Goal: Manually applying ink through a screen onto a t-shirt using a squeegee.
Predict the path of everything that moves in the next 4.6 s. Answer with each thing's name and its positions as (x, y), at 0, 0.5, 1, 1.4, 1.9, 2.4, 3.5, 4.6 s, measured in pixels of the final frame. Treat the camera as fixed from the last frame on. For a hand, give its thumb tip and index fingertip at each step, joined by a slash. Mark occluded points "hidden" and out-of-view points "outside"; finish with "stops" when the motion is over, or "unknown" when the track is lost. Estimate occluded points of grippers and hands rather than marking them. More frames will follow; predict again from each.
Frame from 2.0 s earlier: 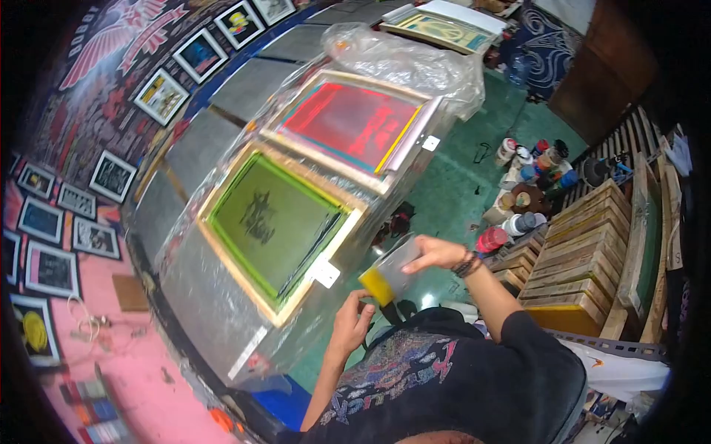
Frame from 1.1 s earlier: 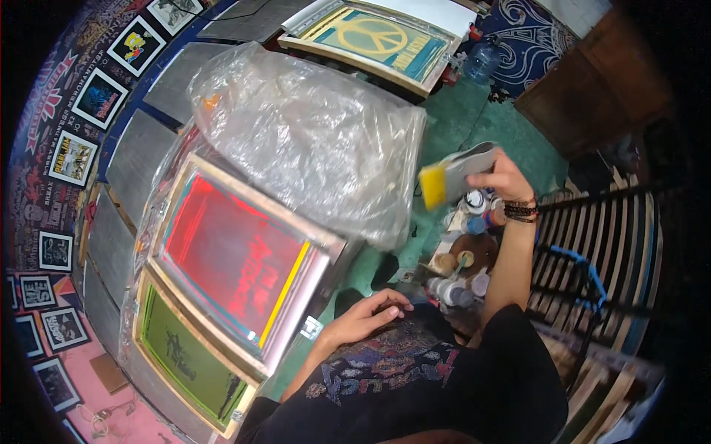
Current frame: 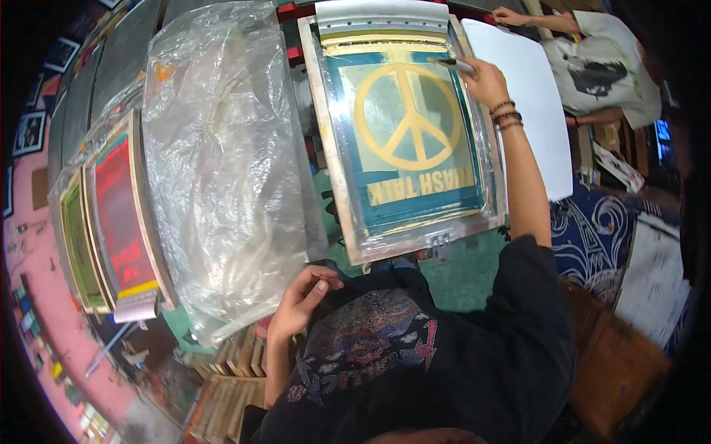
small metal squeegee with yellow blade: (453, 64) (430, 44) (428, 51) (478, 84) (495, 201) (502, 191) (495, 186) (470, 163)
left hand: (326, 281)/(334, 274) (386, 277)/(388, 270) (388, 278)/(391, 272) (369, 292)/(373, 285) (405, 279)/(403, 274) (429, 264)/(420, 269) (347, 221)/(336, 215) (346, 221)/(335, 215)
right hand: (462, 73)/(460, 60) (444, 49)/(433, 39) (442, 54)/(433, 44) (490, 88)/(483, 78) (500, 210)/(499, 196) (507, 190)/(506, 185) (498, 188)/(502, 178) (483, 165)/(476, 155)

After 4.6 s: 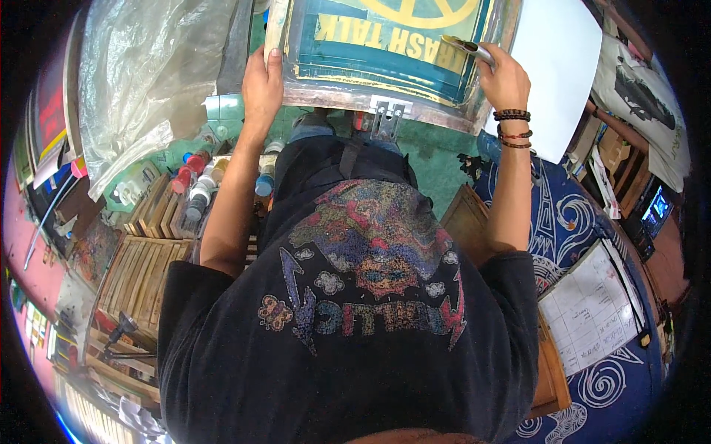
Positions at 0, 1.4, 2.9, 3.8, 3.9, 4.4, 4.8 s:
small metal squeegee with yellow blade: (468, 49) (459, 62) (484, 88) (465, 53) (465, 53) (460, 63) (456, 83)
right hand: (483, 59)/(481, 45) (469, 86)/(462, 60) (485, 99)/(490, 89) (480, 65)/(473, 50) (481, 66)/(472, 50) (470, 85)/(462, 61) (462, 104)/(458, 79)

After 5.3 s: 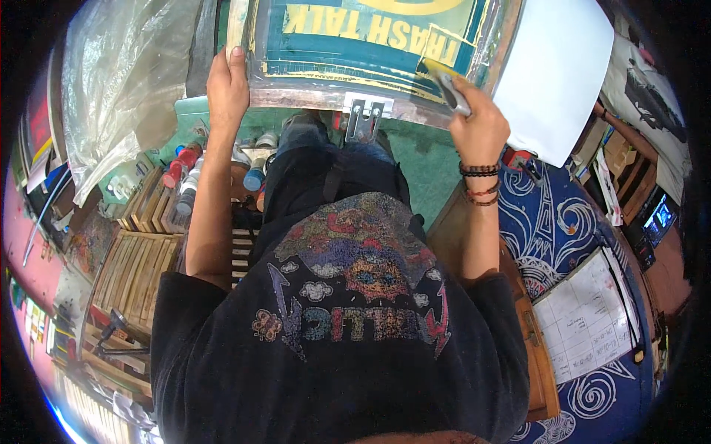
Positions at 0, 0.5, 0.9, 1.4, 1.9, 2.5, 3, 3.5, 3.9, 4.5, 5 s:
small metal squeegee with yellow blade: (447, 85) (459, 46) (452, 65) (436, 101) (463, 79) (484, 112) (500, 89) (500, 80) (498, 85) (482, 88) (473, 82)
wood-framed teal peace-sign printing screen: (373, 29) (373, 29) (373, 29) (373, 29) (373, 29) (373, 29) (378, 20) (382, 11) (376, 3) outside outside
left hand: (237, 49)/(235, 47) (238, 49)/(236, 45) (237, 50)/(236, 48) (235, 49)/(234, 50) (235, 49)/(235, 52) (351, 130)/(351, 127) (355, 132)/(352, 136) (338, 144)/(335, 145) (207, 51)/(207, 65) (202, 61)/(212, 85) (177, 70)/(193, 93)
right hand: (466, 107)/(458, 81) (477, 65)/(468, 40) (459, 90)/(453, 62) (447, 122)/(438, 99) (478, 96)/(471, 75) (496, 122)/(495, 106) (530, 96)/(515, 78) (530, 81)/(512, 66) (527, 85)/(508, 71) (514, 91)/(494, 77) (503, 81)/(485, 72)

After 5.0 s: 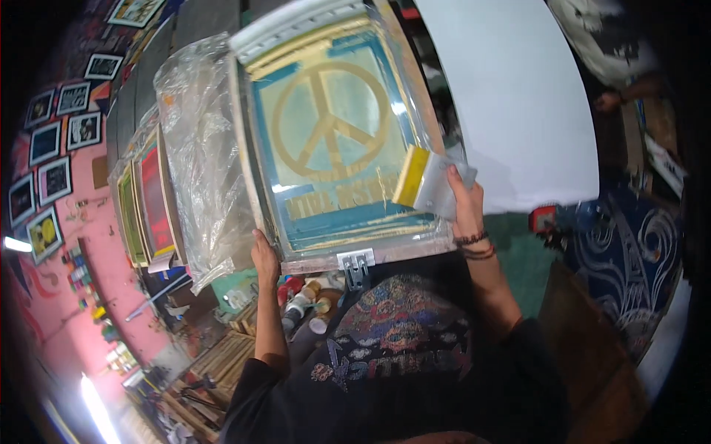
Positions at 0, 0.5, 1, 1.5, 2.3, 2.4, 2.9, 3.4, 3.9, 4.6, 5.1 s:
small metal squeegee with yellow blade: (433, 183) (377, 220) (322, 263) (314, 271) (310, 271) (309, 271) (300, 267) (298, 264) (303, 265) (331, 272) (389, 241)
wood-framed teal peace-sign printing screen: (336, 140) (266, 184) (250, 250) (252, 267) (252, 267) (252, 269) (256, 276) (263, 283) (261, 282) (246, 244) (286, 234)
left hand: (256, 228)/(273, 239) (226, 301)/(235, 292) (254, 359)/(260, 350) (272, 372)/(280, 362) (272, 372)/(280, 360) (274, 373)/(282, 361) (280, 378)/(289, 367) (284, 381)/(293, 372) (279, 381)/(290, 371) (250, 356)/(258, 343) (253, 338)/(263, 325)
right hand: (452, 168)/(445, 166) (390, 200)/(383, 188) (323, 254)/(321, 230) (310, 264)/(309, 242) (307, 259)/(309, 245) (306, 259)/(309, 246) (293, 253)/(301, 246) (291, 250)/(300, 246) (299, 252)/(306, 246) (335, 256)/(331, 245) (405, 223)/(392, 216)

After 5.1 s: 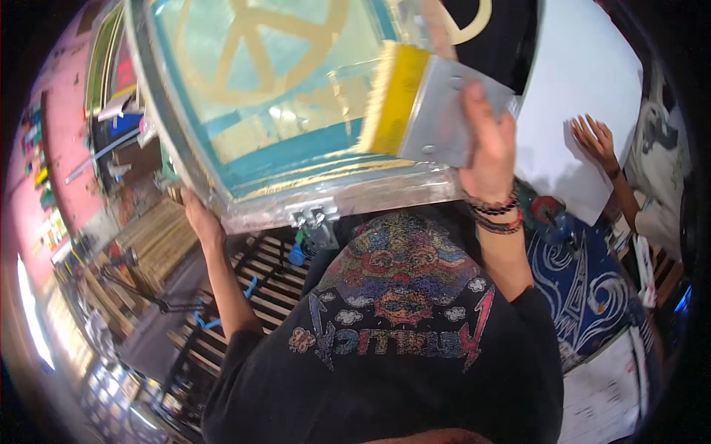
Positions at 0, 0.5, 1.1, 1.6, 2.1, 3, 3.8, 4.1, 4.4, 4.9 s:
small metal squeegee with yellow blade: (433, 107) (535, 128) (526, 129) (517, 116) (506, 111) (504, 106) (520, 106) (457, 50) (284, 31) (250, 55)
wood-framed teal peace-sign printing screen: (283, 72) (369, 82) (392, 9) (418, 3) (424, 5) (422, 6) (403, 8) (306, 8) (200, 35) (184, 60)
left hand: (184, 189)/(202, 179) (216, 143)/(242, 137) (239, 108)/(254, 129) (269, 63)/(281, 84) (280, 53)/(290, 73) (286, 47)/(292, 65) (248, 57)/(262, 80) (161, 113)/(182, 119) (123, 163)/(138, 158) (137, 200)/(150, 197)
right hand: (472, 92)/(448, 85) (575, 125)/(551, 101) (562, 130)/(539, 110) (546, 121)/(530, 109) (534, 115)/(520, 107) (532, 109)/(518, 103) (557, 107)/(535, 95) (501, 40)/(467, 39) outside/(292, 5) (265, 23)/(265, 30)

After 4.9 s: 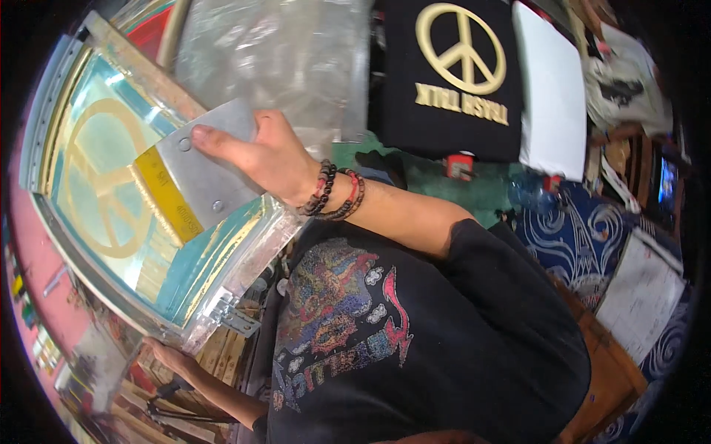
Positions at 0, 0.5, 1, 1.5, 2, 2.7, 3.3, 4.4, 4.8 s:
small metal squeegee with yellow blade: (200, 172) (187, 172) (183, 171) (187, 172) (198, 186) (164, 171) (131, 144) (155, 130) (148, 133)
wood-framed teal peace-sign printing screen: (133, 189) (132, 224) (134, 215) (134, 220) (139, 217) (118, 182) (97, 127) (114, 110) (114, 119)
left hand: (142, 335)/(152, 327) (169, 351)/(185, 339) (166, 357)/(180, 341) (164, 352)/(177, 337) (163, 324)/(175, 310) (107, 265)/(116, 255) (66, 199)/(75, 194) (81, 147)/(90, 154) (81, 148)/(91, 156)
right hand: (202, 137)/(202, 142) (179, 139)/(183, 150) (181, 137)/(185, 143) (180, 140)/(185, 152) (191, 161)/(194, 164) (160, 156)/(162, 154) (132, 132)/(138, 131) (153, 123)/(165, 121) (145, 126)/(158, 121)

